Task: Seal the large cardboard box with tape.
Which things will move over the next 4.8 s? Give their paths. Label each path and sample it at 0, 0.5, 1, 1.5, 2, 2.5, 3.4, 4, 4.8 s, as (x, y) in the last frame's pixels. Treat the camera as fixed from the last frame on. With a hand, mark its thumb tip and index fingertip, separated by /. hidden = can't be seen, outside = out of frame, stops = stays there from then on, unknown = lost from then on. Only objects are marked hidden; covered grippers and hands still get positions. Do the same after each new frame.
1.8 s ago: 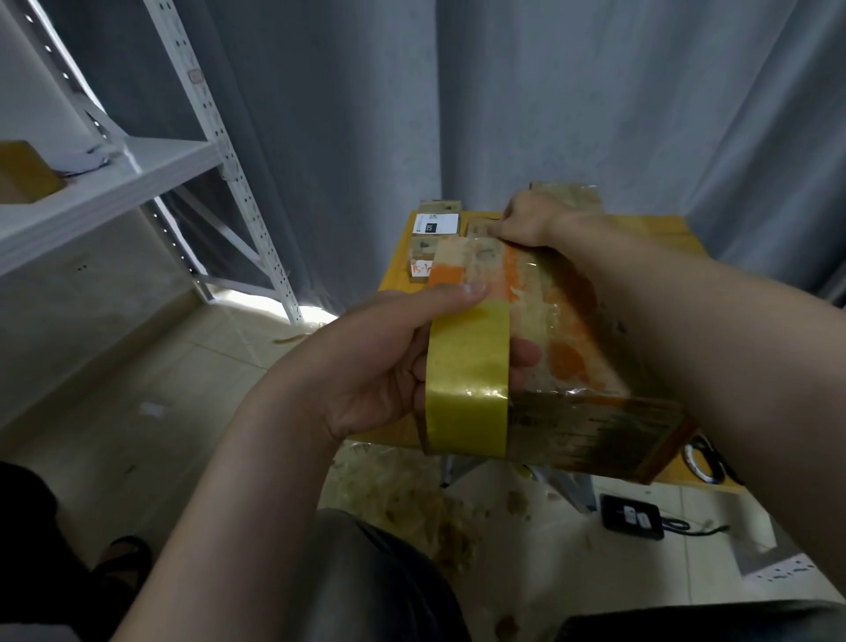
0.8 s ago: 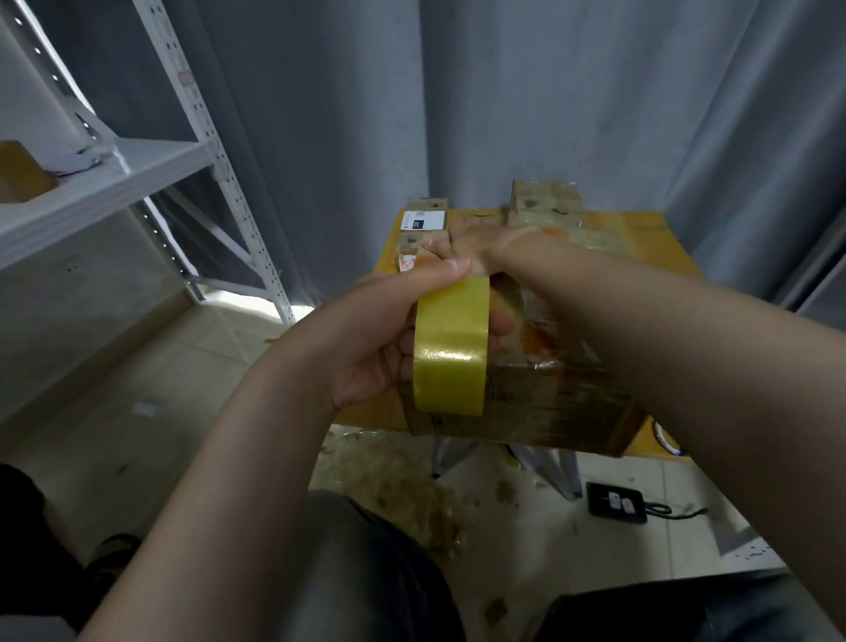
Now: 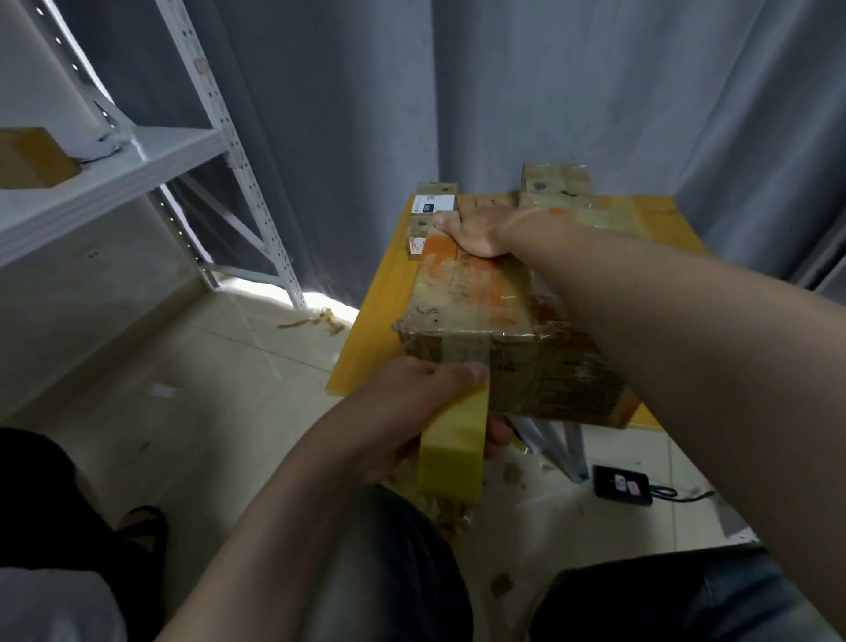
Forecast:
large cardboard box with orange print: (518, 315) (518, 315) (518, 315) (533, 336) (558, 304) (592, 262) (572, 239) stops
yellow tape roll: (453, 441) (463, 446) (462, 429) (452, 420) (462, 328) (490, 146) (506, 111) (527, 139) (523, 279)
left hand: (481, 368)/(488, 396) (483, 379)/(490, 402) (489, 369)/(446, 386) (455, 345)/(414, 358) (437, 259)/(445, 290) (484, 158)/(494, 156) (498, 202)/(453, 152) (469, 175)/(468, 164) (471, 175)/(472, 169)
right hand: (439, 216)/(465, 202) (439, 218)/(472, 189) (514, 207)/(510, 206) (674, 288)/(662, 305) (679, 261)/(721, 233) (697, 134)/(691, 120) (494, 131)/(494, 139) (521, 157)/(503, 159) (526, 255)/(506, 275)

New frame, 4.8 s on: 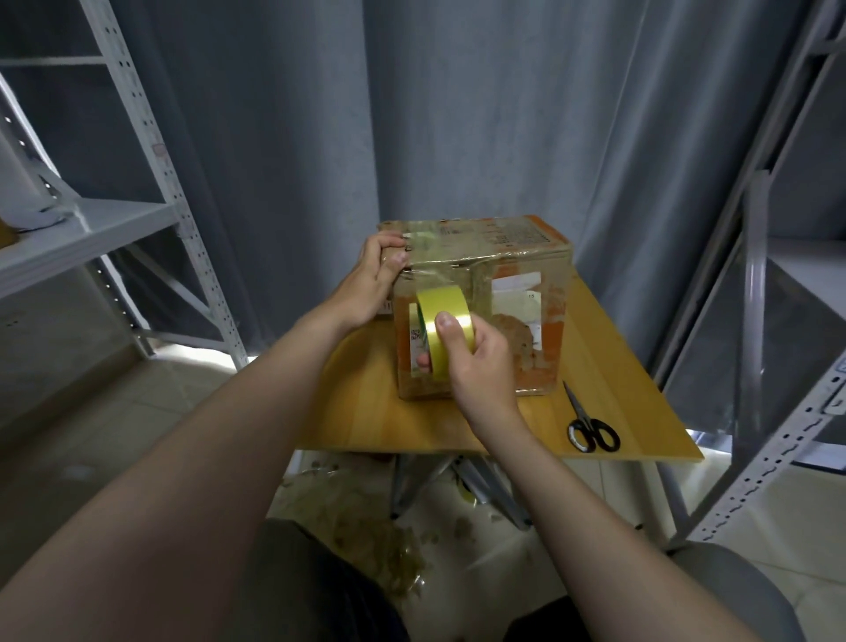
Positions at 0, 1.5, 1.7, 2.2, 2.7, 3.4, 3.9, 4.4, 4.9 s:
large cardboard box with orange print: (481, 302) (476, 305) (470, 306) (471, 319) (471, 351) (483, 349) stops
yellow tape roll: (443, 331) (433, 395) (427, 381) (415, 312) (432, 293) (433, 304) (437, 303) (441, 363) (443, 414)
left hand: (402, 250)/(403, 245) (412, 371)/(405, 338) (417, 365)/(391, 323) (410, 332)/(401, 288) (414, 301)/(419, 315) (413, 352)/(407, 323) (413, 343)/(409, 309) stops
right hand: (443, 312)/(430, 328) (550, 344)/(532, 359) (553, 338)/(536, 341) (565, 323)/(541, 322) (513, 296)/(518, 294) (427, 297)/(422, 305) (433, 314)/(424, 313) (436, 345)/(428, 354) (441, 398)/(431, 409)

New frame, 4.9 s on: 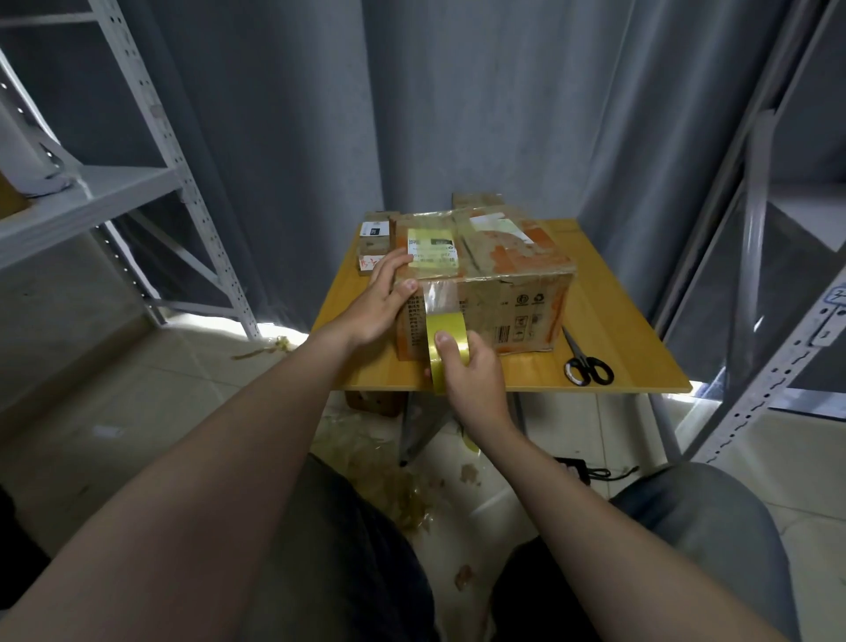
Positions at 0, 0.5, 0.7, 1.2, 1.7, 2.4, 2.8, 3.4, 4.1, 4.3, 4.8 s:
large cardboard box with orange print: (482, 281) (482, 281) (484, 280) (486, 281) (481, 253) (479, 246) stops
yellow tape roll: (446, 349) (453, 374) (453, 374) (450, 373) (421, 297) (436, 153) (433, 150) (431, 159) (433, 291) (433, 323) (435, 330)
left hand: (412, 280)/(411, 256) (417, 290)/(394, 261) (418, 316)/(394, 316) (428, 369)/(404, 320) (406, 278)/(404, 250) (417, 175)/(427, 180) (406, 200)/(411, 189) (401, 208)/(405, 197) (402, 207)/(403, 193) (403, 207)/(404, 195) (402, 207)/(386, 185)
right hand: (443, 332)/(434, 343) (498, 322)/(496, 337) (541, 310)/(537, 321) (532, 299)/(528, 323) (545, 241)/(543, 260) (560, 176)/(545, 187) (478, 172)/(483, 138) (426, 153)/(439, 174) (433, 272)/(443, 299) (438, 289)/(442, 319) (448, 283)/(463, 298)

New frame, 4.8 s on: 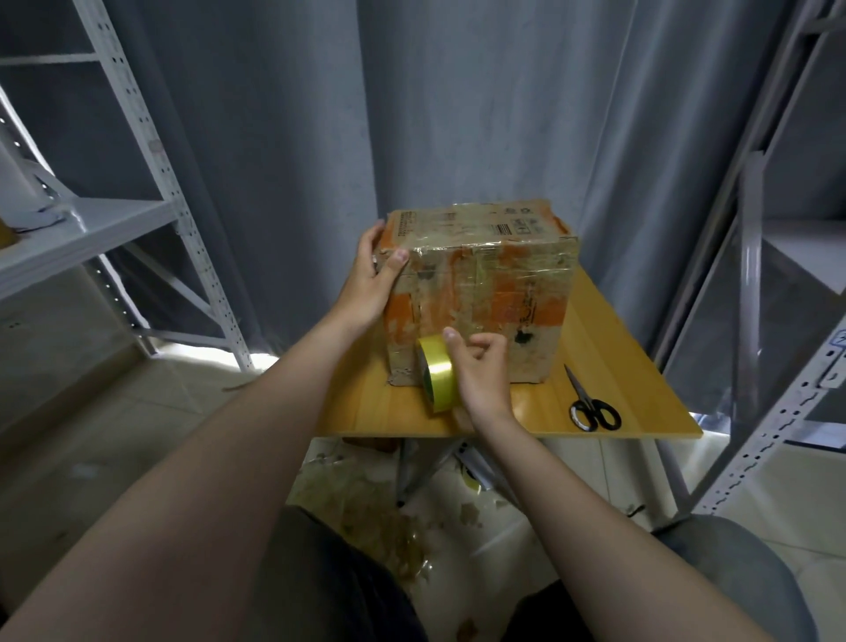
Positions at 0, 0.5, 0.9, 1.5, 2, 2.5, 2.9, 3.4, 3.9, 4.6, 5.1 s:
large cardboard box with orange print: (478, 289) (478, 291) (466, 273) (481, 319) stops
yellow tape roll: (436, 373) (443, 372) (419, 322) (444, 265) (444, 261) (453, 276) (447, 273) (451, 306) (448, 368) (443, 416) (435, 450)
left hand: (403, 250)/(386, 226) (395, 345)/(385, 346) (423, 325)/(401, 288) (448, 310)/(437, 281) (424, 327)/(417, 295) (423, 320)/(420, 291) (425, 321)/(418, 295) (422, 317)/(416, 294) (422, 316)/(414, 294) (419, 313)/(412, 293) (398, 328)/(386, 326)
right hand: (450, 327)/(465, 341) (553, 321)/(547, 339) (554, 292)/(546, 279) (533, 275)/(541, 269) (439, 276)/(442, 279) (460, 252)/(463, 283) (446, 255)/(432, 279) (454, 263)/(445, 312) (449, 326)/(435, 363) (440, 390)/(427, 419) (437, 396)/(429, 421)

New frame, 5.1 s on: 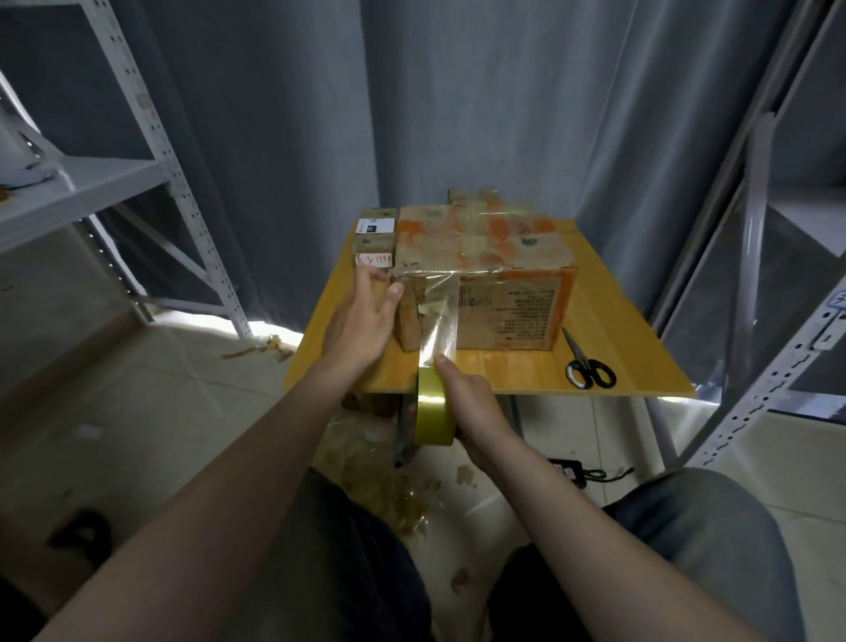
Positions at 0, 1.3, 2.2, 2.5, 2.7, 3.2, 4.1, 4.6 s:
yellow tape roll: (434, 405) (433, 404) (442, 406) (437, 407) (436, 407) (439, 413) (479, 417) (433, 411)
black-handled scissors: (584, 363) (617, 316) (527, 337) (523, 345) (500, 331) (496, 337) (591, 347) hidden
left hand: (399, 284)/(386, 283) (440, 342)/(455, 357) (449, 343)/(461, 363) (448, 345)/(460, 363) (449, 346)/(459, 364) (449, 354)/(462, 373) (502, 360)/(514, 375) (458, 357)/(471, 377)
right hand: (436, 352)/(428, 377) (596, 311)/(598, 343) (499, 354)/(511, 339) (509, 365)/(520, 352) (493, 350)/(498, 339) (489, 356)/(506, 349) (582, 351)/(606, 366) (443, 240)/(454, 238)

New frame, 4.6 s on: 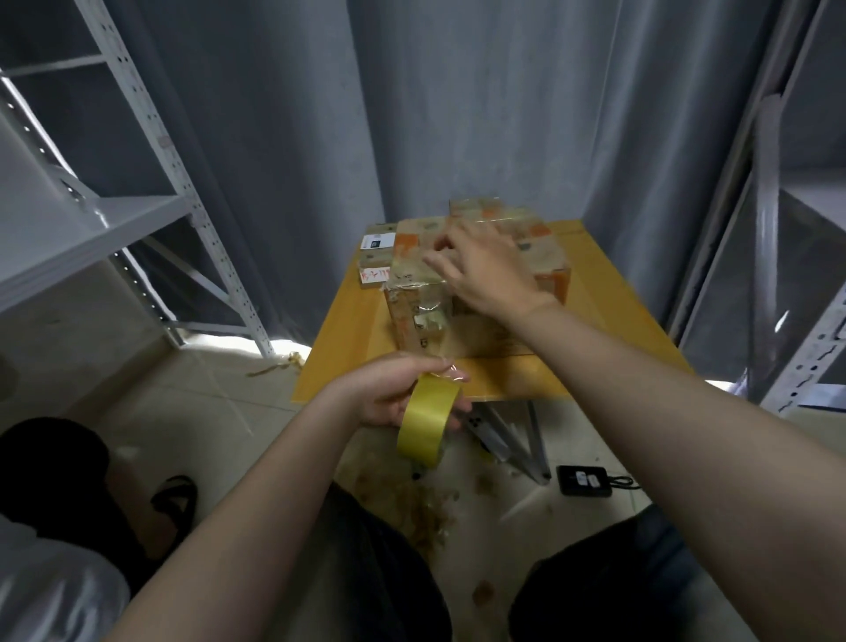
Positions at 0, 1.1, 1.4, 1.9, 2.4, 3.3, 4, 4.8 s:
yellow tape roll: (428, 420) (426, 395) (423, 387) (437, 351) (439, 363) (476, 310) (604, 301) (616, 304)
left hand: (451, 365)/(466, 384) (439, 354)/(454, 347) (437, 342)/(449, 332) (446, 344)/(413, 311) (427, 315)/(422, 323) (457, 282)/(441, 290) (537, 186)/(550, 195) (402, 263)/(412, 268)
right hand: (429, 251)/(443, 249) (422, 249)/(426, 243) (417, 316)/(415, 319) (431, 300)/(431, 301) (428, 317)/(431, 321) (462, 251)/(486, 270) (607, 293)/(617, 307) (401, 246)/(418, 240)

